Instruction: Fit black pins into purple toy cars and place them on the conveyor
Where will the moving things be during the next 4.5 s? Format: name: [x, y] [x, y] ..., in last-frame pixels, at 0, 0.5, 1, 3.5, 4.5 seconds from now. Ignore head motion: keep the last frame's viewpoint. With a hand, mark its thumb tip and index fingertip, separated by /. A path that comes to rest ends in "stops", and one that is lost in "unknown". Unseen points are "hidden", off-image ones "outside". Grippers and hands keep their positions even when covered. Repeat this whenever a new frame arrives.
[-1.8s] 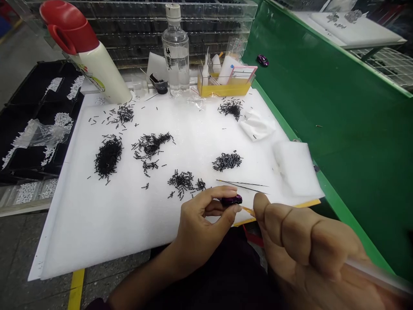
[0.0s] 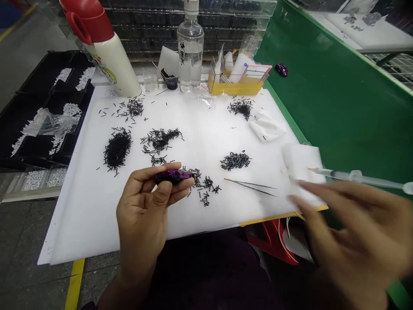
purple toy car: [176, 176] [188, 185] [209, 191] [218, 192] [217, 188]
black tweezers with yellow end: [253, 186] [267, 199] [265, 243] [278, 246] [288, 201]
left hand: [170, 173]/[168, 169] [189, 181]/[185, 178] [215, 191]/[212, 185] [222, 188]/[225, 187] [230, 197]/[220, 184]

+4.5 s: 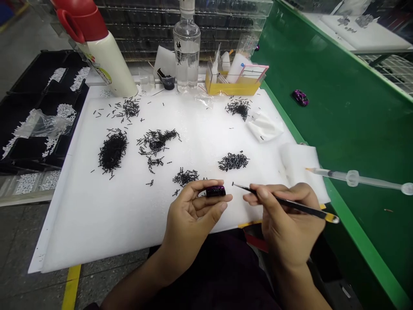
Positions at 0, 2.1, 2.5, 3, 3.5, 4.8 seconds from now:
purple toy car: [215, 190] [227, 205] [228, 203] [234, 209] [237, 212] [295, 248]
black tweezers with yellow end: [287, 203] hidden [262, 254] [289, 257] [303, 232] [323, 247]
left hand: [228, 199]/[218, 185] [233, 198]/[230, 198] [233, 202]/[237, 195] [239, 201]/[245, 199] [234, 206]/[245, 199] [258, 224]/[262, 202]

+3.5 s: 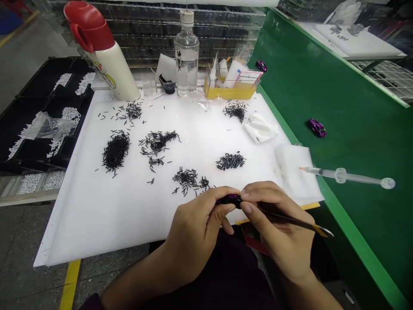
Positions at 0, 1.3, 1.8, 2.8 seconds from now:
purple toy car: [230, 201] [280, 231] [329, 229] outside
purple toy car: [316, 127] [316, 127] [316, 127] [225, 201]
black tweezers with yellow end: [290, 220] [336, 240] [382, 160] [259, 183]
left hand: [230, 200]/[240, 194] [250, 214]/[255, 196] [240, 208]/[244, 212] [229, 204]/[234, 199]
right hand: [241, 201]/[241, 199] [273, 237]/[261, 214] [353, 156]/[361, 161] [253, 186]/[243, 177]

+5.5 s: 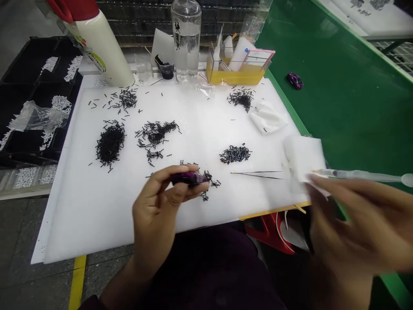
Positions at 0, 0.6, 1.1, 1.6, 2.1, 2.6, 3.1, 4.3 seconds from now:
purple toy car: [190, 178] [185, 178] [224, 197] [211, 180] [220, 183] [225, 186] stops
black tweezers with yellow end: [258, 174] [258, 196] [284, 228] [284, 247] [283, 261] [273, 246] [278, 250] [323, 244]
left hand: [188, 177]/[190, 171] [181, 178]/[181, 174] [235, 210]/[221, 192] [230, 191]/[210, 178] [239, 191]/[232, 179] [240, 195]/[238, 181] [237, 187]/[242, 184] [237, 186]/[240, 184]

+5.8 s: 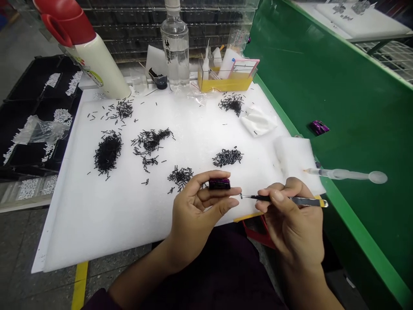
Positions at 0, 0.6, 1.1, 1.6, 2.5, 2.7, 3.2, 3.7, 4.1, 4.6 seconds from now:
purple toy car: [219, 183] [219, 188] [218, 188] [224, 192] [223, 196] [224, 196] [231, 192] [237, 197] [235, 201] [236, 211]
black tweezers with yellow end: [287, 200] [306, 232] [289, 262] [265, 251] [256, 239] [254, 236] [270, 226] [288, 206] [284, 203] [290, 266]
left hand: [241, 198]/[226, 177] [238, 200]/[228, 180] [236, 196]/[226, 179] [236, 199]/[233, 184] [230, 189]/[232, 192] [232, 191]/[235, 192] [238, 192]/[241, 186] [240, 197]/[249, 191] [236, 202]/[247, 195] [244, 211]/[252, 203]
right hand: [269, 189]/[281, 199] [270, 221]/[299, 226] [266, 239]/[280, 242] [261, 238]/[242, 243] unknown

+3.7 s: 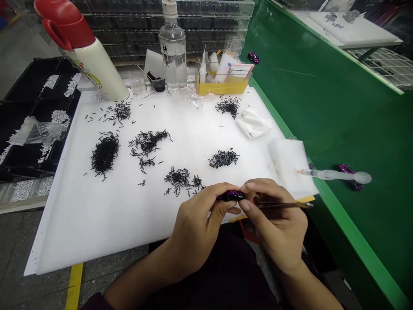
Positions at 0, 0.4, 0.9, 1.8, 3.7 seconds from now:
purple toy car: [232, 196] [229, 201] [230, 210] [231, 219] [395, 220]
black tweezers with yellow end: [279, 205] [275, 202] [278, 261] [301, 272] outside
left hand: [234, 196]/[242, 190] [230, 201]/[241, 194] [237, 209]/[246, 202] [237, 219]/[246, 212] [261, 230]/[260, 208]
right hand: [240, 198]/[245, 189] [239, 201]/[246, 193] [239, 216]/[243, 204] [241, 231]/[240, 211] [385, 227]/[384, 221]

